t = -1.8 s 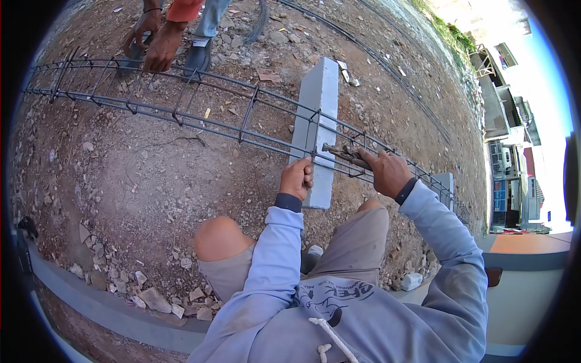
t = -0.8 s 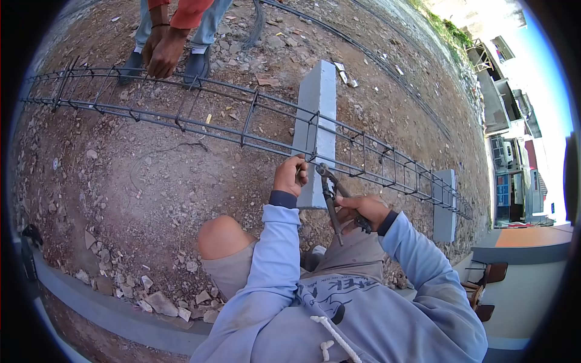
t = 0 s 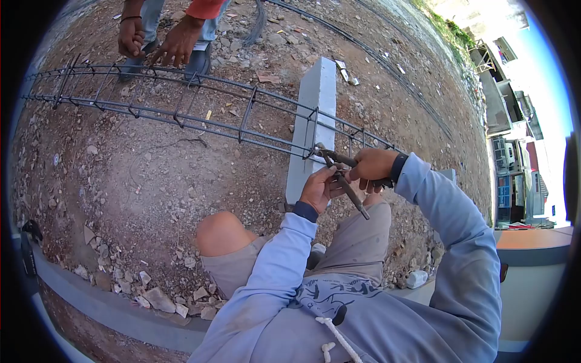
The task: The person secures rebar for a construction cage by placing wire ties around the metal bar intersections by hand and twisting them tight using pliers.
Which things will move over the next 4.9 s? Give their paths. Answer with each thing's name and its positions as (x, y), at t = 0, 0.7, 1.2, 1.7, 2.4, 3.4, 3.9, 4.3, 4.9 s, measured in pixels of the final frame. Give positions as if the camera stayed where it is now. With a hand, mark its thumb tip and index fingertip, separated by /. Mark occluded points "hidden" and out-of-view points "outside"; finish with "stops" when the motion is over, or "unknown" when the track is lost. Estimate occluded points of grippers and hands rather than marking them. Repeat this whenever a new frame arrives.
dark metal pliers: (343, 172) (330, 149) (334, 151) (349, 165) (345, 157) (347, 160) (348, 152) (349, 156) (348, 150)
left hand: (331, 167)/(341, 168) (329, 157)/(338, 156) (316, 157)/(334, 160) (323, 146)/(344, 149) (321, 149)/(347, 154) (343, 147)/(358, 160) (346, 149)/(358, 156) (347, 149)/(359, 148) (344, 138)/(360, 149)
right hand: (352, 179)/(358, 184) (356, 174)/(349, 141) (363, 167)/(364, 148) (356, 171)/(360, 174) (372, 175)/(374, 160) (379, 181)/(374, 151) (381, 160)/(381, 140) (380, 167)/(385, 164) (379, 159)/(370, 135)

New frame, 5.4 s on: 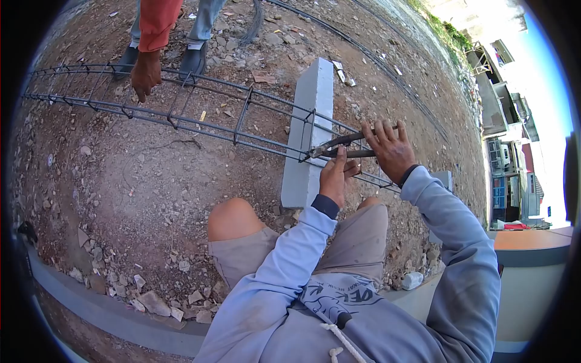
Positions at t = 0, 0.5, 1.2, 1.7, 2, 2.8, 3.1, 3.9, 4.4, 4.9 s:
dark metal pliers: (345, 147) (346, 145) (346, 160) (329, 149) (321, 155) (347, 174) (346, 175) (340, 191) (332, 186) (320, 202)
left hand: (342, 149)/(350, 158) (339, 151)/(344, 148) (303, 155)/(307, 164) (314, 157)/(316, 157) (324, 159)/(328, 156) (327, 150)/(337, 154) (330, 151)/(336, 157) (321, 151)/(335, 158) (317, 150)/(327, 162) (323, 160)/(326, 168)
right hand: (379, 146)/(368, 123) (380, 145)/(367, 121) (371, 172)/(376, 170) (354, 152)/(356, 144) (344, 156)/(338, 146) (357, 191)/(372, 174) (371, 194)/(379, 170) (347, 202)/(347, 215) (348, 215)/(355, 205) (336, 212)/(324, 222)

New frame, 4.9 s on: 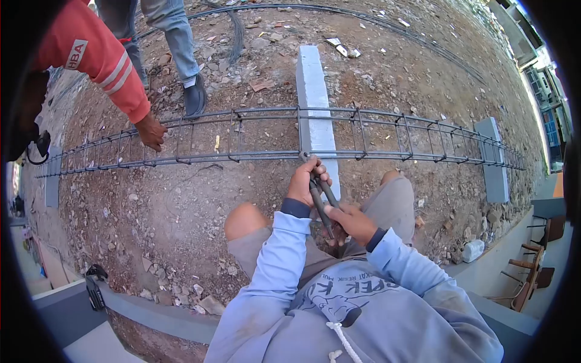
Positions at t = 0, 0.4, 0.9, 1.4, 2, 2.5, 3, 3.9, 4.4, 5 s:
dark metal pliers: (322, 197) (321, 193) (312, 197) (307, 199) (305, 129) (315, 136) stops
thin wire tie: hidden hidden hidden hidden (247, 167) (239, 183) (226, 159) (227, 155) (229, 157) (232, 157)
left hand: (313, 155)/(318, 162) (310, 160)/(317, 165) (292, 178)/(304, 171) (283, 172)/(291, 170) (247, 161)/(248, 165) (237, 164)/(240, 171) (211, 150)/(211, 148) (221, 165)/(224, 157) (222, 168)/(226, 160) (232, 151)/(228, 159)
right hand: (328, 208)/(323, 218) (334, 218)/(335, 206) (334, 208)/(329, 209) (339, 213)/(321, 219) (314, 154)/(326, 130) (243, 186)/(244, 188) (240, 167)/(240, 167) (230, 149)/(231, 167) (231, 156)/(236, 167) (234, 157)/(233, 164)

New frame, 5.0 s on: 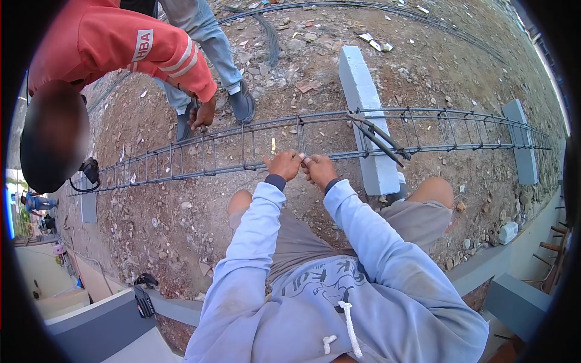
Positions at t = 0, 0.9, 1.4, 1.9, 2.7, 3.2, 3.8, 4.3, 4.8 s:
dark metal pliers: (377, 136) (377, 136) (377, 136) (368, 130) (329, 200) (335, 190) (328, 186) (323, 192) (326, 195)
left hand: (302, 155)/(297, 161) (303, 156)/(297, 163) (304, 155)/(297, 161) (288, 153)/(285, 151) (303, 165)/(310, 161) (303, 160)/(309, 166) (305, 170)/(310, 173) (297, 169)/(308, 173) (316, 166)/(323, 177)
right hand: (305, 159)/(304, 166) (306, 162)/(307, 166) (334, 154)/(343, 146) (383, 149)/(387, 136) (331, 215)/(330, 203) (335, 210)/(333, 200) (331, 203)/(327, 183) (319, 205)/(323, 199) (323, 218)/(339, 208)

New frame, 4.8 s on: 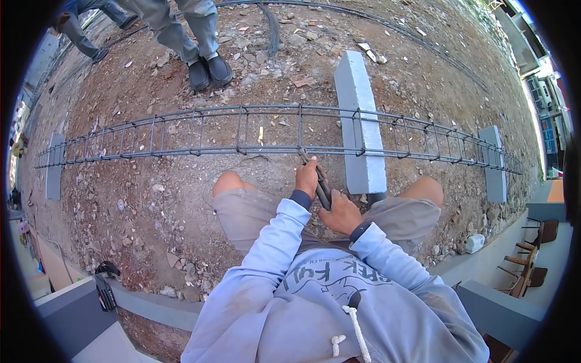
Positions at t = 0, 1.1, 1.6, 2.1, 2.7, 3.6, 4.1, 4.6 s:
right hand: (320, 208)/(334, 200) (327, 204)/(335, 206) (328, 200)/(342, 193) (330, 201)/(340, 198) (323, 203)/(336, 200) (319, 216)/(332, 207) (317, 200)/(308, 215) (312, 203)/(309, 209)

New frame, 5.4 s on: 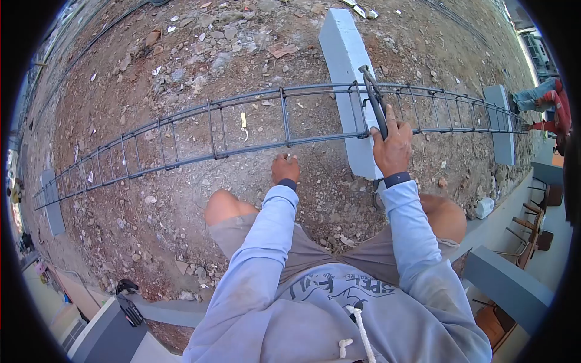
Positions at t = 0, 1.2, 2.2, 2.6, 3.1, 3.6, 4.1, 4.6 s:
thin wire tie: hidden (338, 177) (302, 172) (394, 180) (437, 190) (266, 197) (226, 162) (223, 154)
left hand: (295, 157)/(286, 157) (312, 150)/(320, 160) (289, 151)/(303, 145) (223, 94)/(237, 89) (272, 138)/(281, 133) (254, 181)/(258, 183) (220, 163)/(213, 161) (215, 143)/(211, 150)
right hand: (375, 131)/(391, 107) (341, 192)/(342, 186) (305, 182)/(297, 192) (404, 188)/(403, 182) (453, 203)/(455, 202) (273, 201)/(265, 200) (241, 167)/(231, 161) (229, 158)/(226, 158)

